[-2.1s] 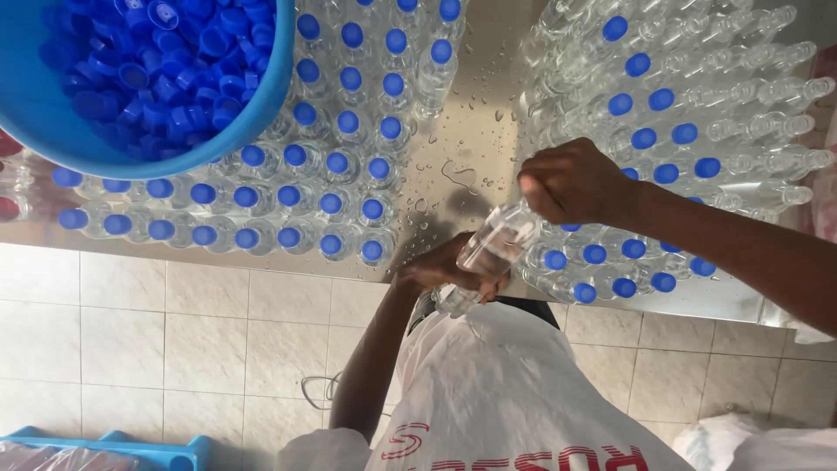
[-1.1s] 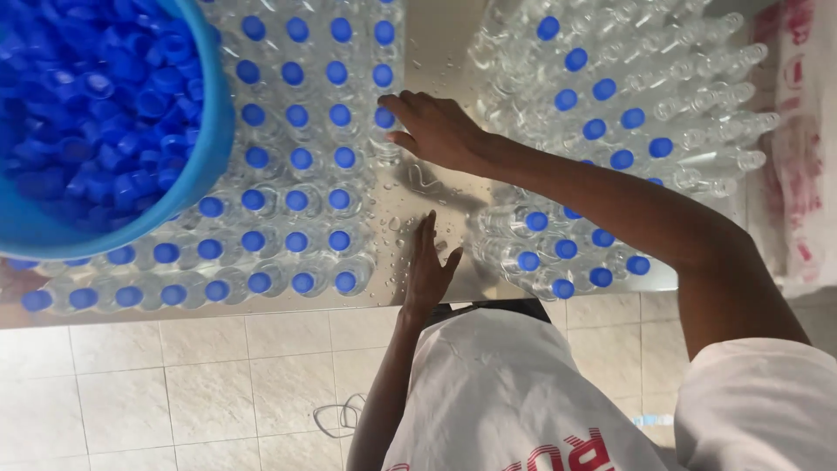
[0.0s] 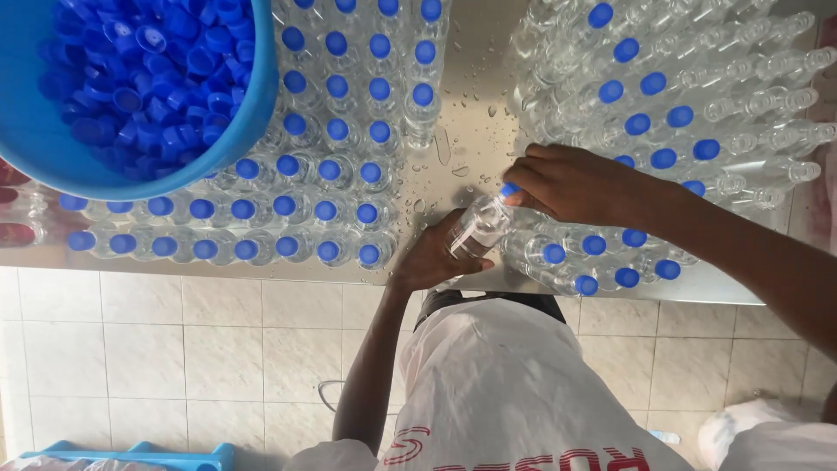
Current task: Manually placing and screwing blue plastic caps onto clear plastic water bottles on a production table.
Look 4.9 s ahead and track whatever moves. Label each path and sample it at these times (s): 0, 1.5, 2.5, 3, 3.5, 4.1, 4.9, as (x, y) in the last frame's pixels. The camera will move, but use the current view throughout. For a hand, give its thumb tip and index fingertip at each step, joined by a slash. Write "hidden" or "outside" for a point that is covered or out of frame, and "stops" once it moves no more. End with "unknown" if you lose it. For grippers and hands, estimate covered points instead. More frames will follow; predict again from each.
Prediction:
clear water bottle with blue cap: (481, 228) (494, 267) (446, 187) (420, 152) stops
clear water bottle with blue cap: (530, 249) (530, 249) (530, 249) (530, 249) (518, 252) (475, 204) (489, 284)
left hand: (490, 265)/(484, 213) (492, 306)/(512, 267) (466, 203)/(424, 172) (432, 183)/(430, 172) (524, 296)/(520, 224) (487, 227)/(479, 204) (462, 319)/(495, 303)
right hand: (513, 202)/(514, 186) (525, 243)/(535, 220) (452, 168)/(453, 156) (525, 227)/(517, 209) (530, 250)/(530, 229) (513, 158)/(492, 141) (544, 280)/(528, 236)

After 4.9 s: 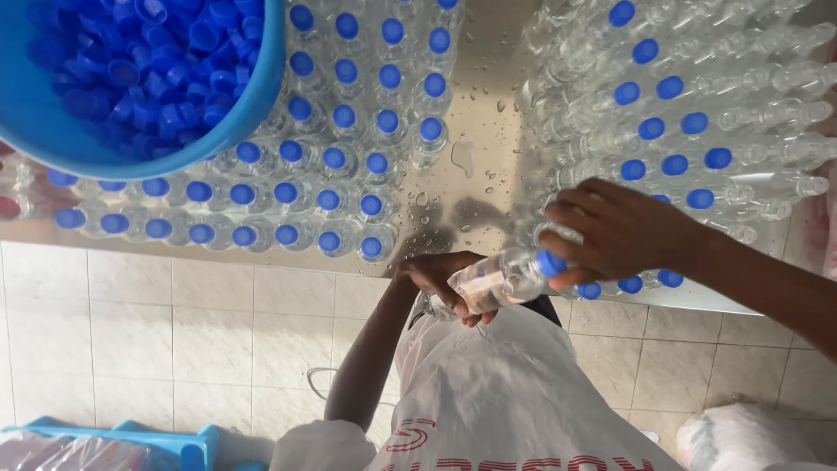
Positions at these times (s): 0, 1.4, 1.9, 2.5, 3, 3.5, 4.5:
clear water bottle with blue cap: (497, 281) (418, 178) stops
clear water bottle with blue cap: (587, 44) (603, 46) (532, 142) (486, 198) (511, 213) (505, 286) (418, 221)
clear water bottle with blue cap: (575, 237) (575, 237) (575, 237) (575, 237) (575, 237) (551, 226) (507, 205)
left hand: (466, 315)/(500, 300) (423, 211)/(418, 196) (525, 206)/(481, 147) (507, 206)/(496, 199) (517, 251)/(508, 219) (478, 315)/(507, 300) (426, 246)/(411, 226)
right hand: (552, 280)/(539, 235) (591, 22)/(609, 4) (529, 126)/(538, 103) (530, 141)/(524, 126) (538, 173)/(535, 168) (549, 262)/(541, 240) (501, 204)/(498, 188)

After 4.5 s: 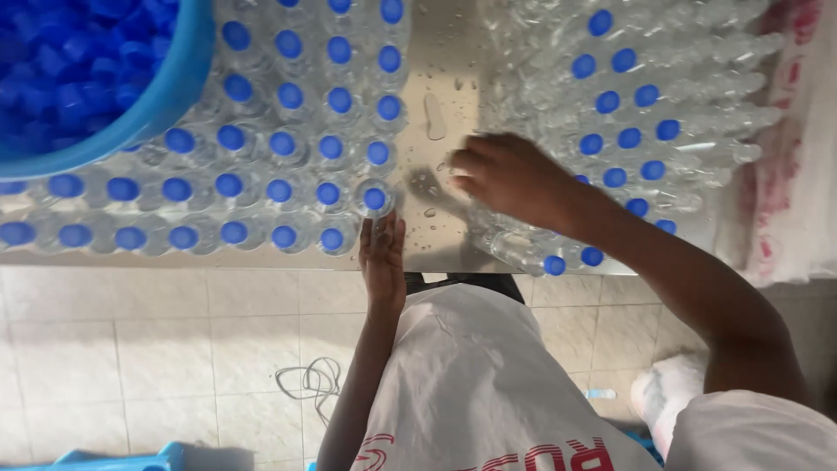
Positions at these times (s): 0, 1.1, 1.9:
clear water bottle with blue cap: (468, 187) (439, 201) (465, 221)
left hand: (388, 234)/(370, 214) (462, 213)/(443, 187) (468, 261)/(471, 214)
right hand: (462, 186)/(458, 170) (510, 130)/(504, 107) (498, 185)/(492, 171)

